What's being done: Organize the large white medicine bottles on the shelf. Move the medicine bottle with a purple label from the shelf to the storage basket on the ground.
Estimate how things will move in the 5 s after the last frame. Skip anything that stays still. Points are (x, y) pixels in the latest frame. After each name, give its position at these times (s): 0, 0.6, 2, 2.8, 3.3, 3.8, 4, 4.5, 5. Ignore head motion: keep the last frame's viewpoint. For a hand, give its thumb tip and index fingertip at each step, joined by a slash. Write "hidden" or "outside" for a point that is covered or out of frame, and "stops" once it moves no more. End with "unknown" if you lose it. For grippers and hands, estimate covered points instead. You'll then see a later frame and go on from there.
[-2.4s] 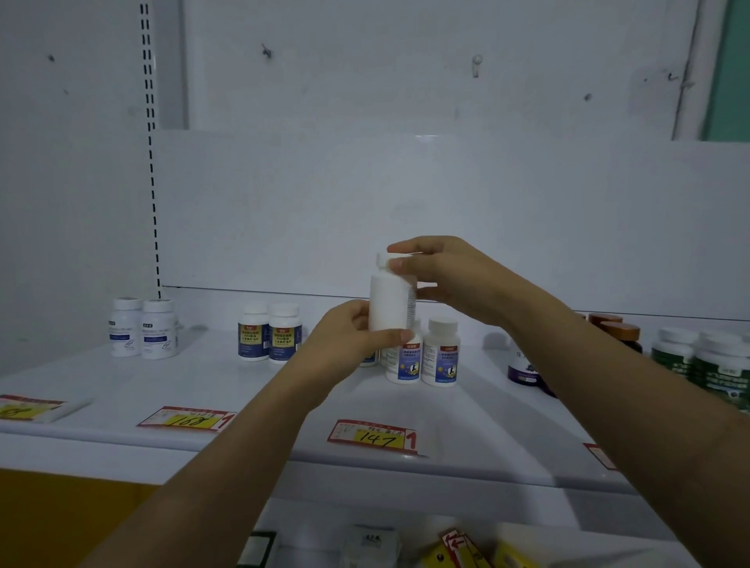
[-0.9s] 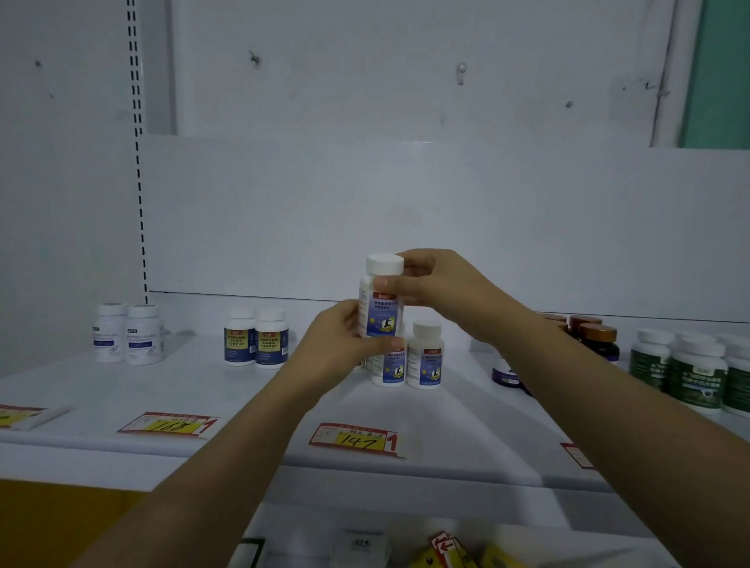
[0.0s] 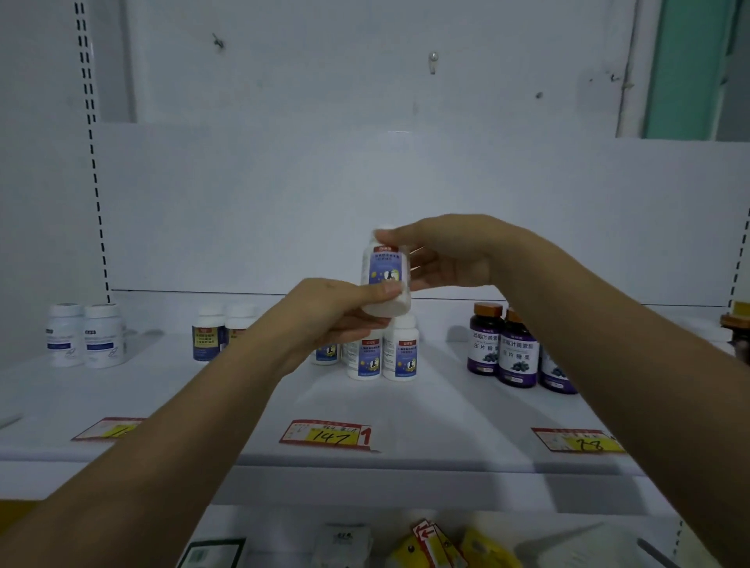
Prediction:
white medicine bottle with blue label: (386, 273) (387, 252) (395, 317) (395, 317) (395, 317) hidden hidden hidden hidden
purple-label bottle with orange cap: (518, 350) (518, 350) (518, 350) (518, 350) (518, 353) (520, 327) (526, 309) (529, 315) (536, 316)
left hand: (402, 291)/(392, 297) (330, 344)/(309, 331) (359, 305)/(341, 317) (514, 380)/(479, 368) (490, 392)/(470, 394) (537, 381)/(489, 356) (570, 344)/(506, 310) (589, 356)/(535, 325) (596, 352)/(543, 327)
right hand: (374, 239)/(380, 256) (381, 231)/(387, 220) (419, 291)/(430, 294) (578, 321)/(558, 316) (519, 308)/(530, 304) (523, 287)/(525, 279) (549, 263)/(541, 250) (546, 274)/(532, 261) (541, 273)/(521, 252)

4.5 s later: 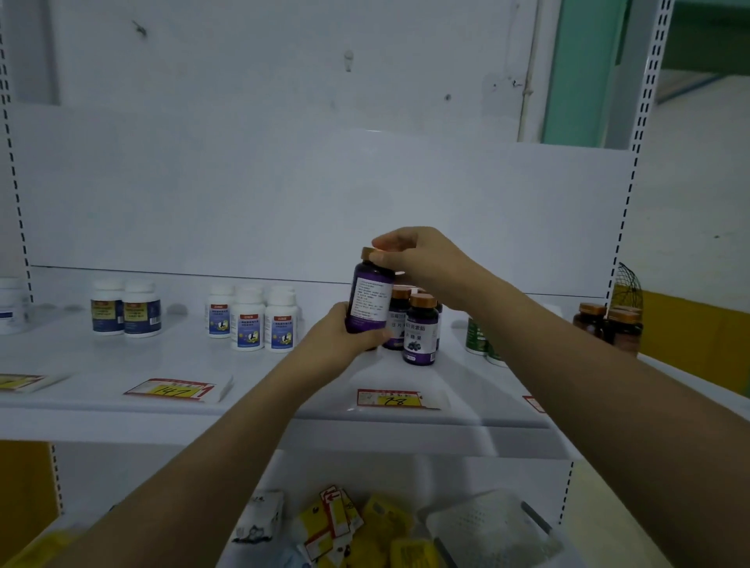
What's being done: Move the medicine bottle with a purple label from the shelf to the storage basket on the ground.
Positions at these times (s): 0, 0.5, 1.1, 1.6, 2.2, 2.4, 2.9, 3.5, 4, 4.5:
purple-label bottle with orange cap: (370, 294) (371, 294) (305, 277) outside outside outside outside outside outside outside
left hand: (395, 327)/(371, 302) (397, 323)/(375, 304) (343, 322)/(317, 287) outside outside outside outside outside outside outside
right hand: (370, 257)/(371, 247) (356, 255)/(352, 237) (291, 235)/(290, 223) outside outside outside outside outside outside outside

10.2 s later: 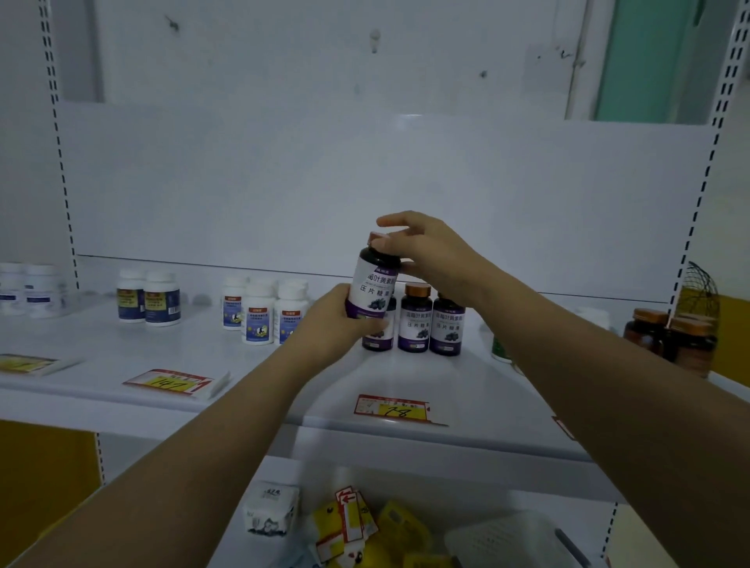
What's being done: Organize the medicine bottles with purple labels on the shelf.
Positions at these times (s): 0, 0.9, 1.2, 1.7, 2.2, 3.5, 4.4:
purple-label bottle with orange cap: (374, 281) (389, 295) (381, 295) (398, 281) (381, 295) outside outside
left hand: (389, 317)/(371, 290) (410, 330)/(380, 305) (407, 334)/(381, 307) (422, 319)/(397, 299) (380, 327)/(348, 306) outside outside
right hand: (375, 240)/(373, 223) (385, 262)/(381, 250) (374, 258)/(371, 255) (389, 237)/(387, 248) (364, 267)/(370, 257) outside outside

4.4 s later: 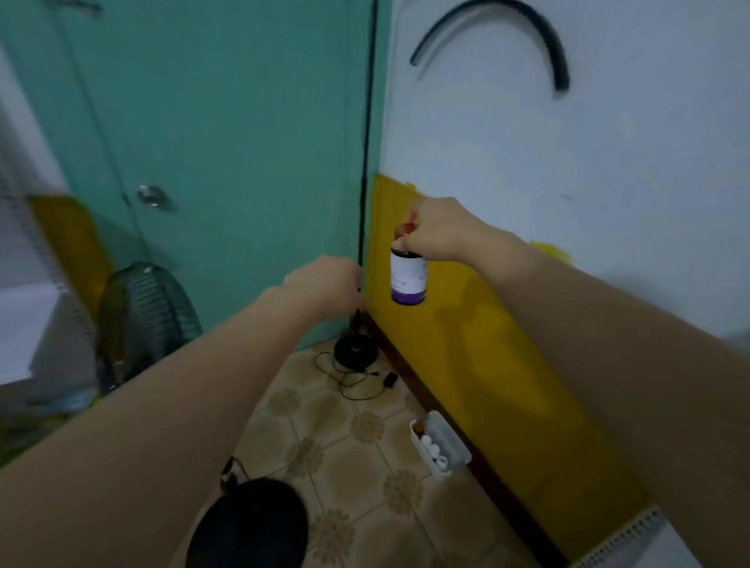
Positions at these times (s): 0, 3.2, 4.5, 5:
purple-label bottle with orange cap: (408, 267) (426, 331) hidden hidden
left hand: (365, 298)/(353, 291) (428, 301)/(422, 303) unknown
right hand: (396, 240)/(409, 235) (442, 307)/(453, 310) unknown

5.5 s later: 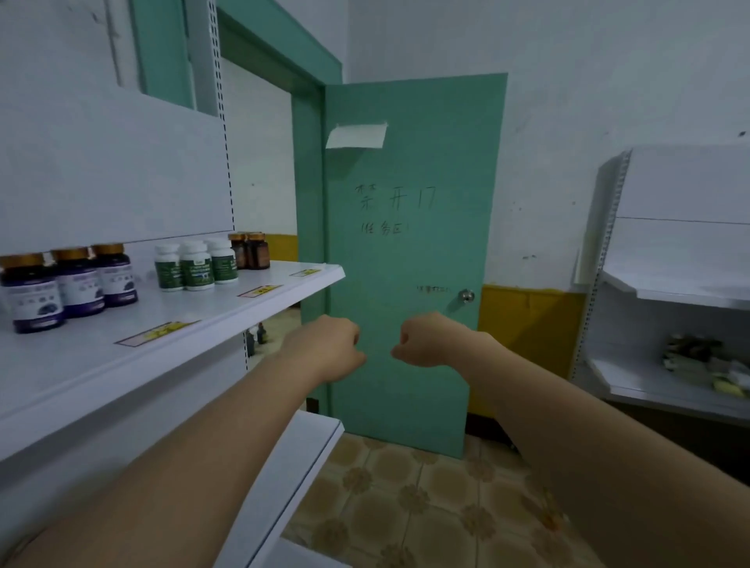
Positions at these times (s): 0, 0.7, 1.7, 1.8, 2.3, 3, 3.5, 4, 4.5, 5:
purple-label bottle with orange cap: (33, 293) (33, 293) (33, 293) (37, 298) (59, 260) (82, 243) (102, 233) (99, 232) (88, 226) (99, 220)
left hand: (365, 352)/(350, 347) (263, 284)/(245, 279) (57, 343)/(9, 339) (49, 350)/(1, 347) (99, 284)/(26, 269) (125, 267)/(63, 259) (132, 261)/(82, 244) (140, 258)/(95, 245) (137, 251)/(80, 237) (139, 249)/(92, 234)
right hand: (396, 347)/(416, 351) (279, 259)/(282, 264) (17, 265)/outside (6, 264)/outside (59, 226)/(24, 211) (69, 204)/(50, 206) (78, 188)/(75, 198) (76, 192)/(44, 173) (67, 184)/(45, 179) (81, 182)/(54, 176)

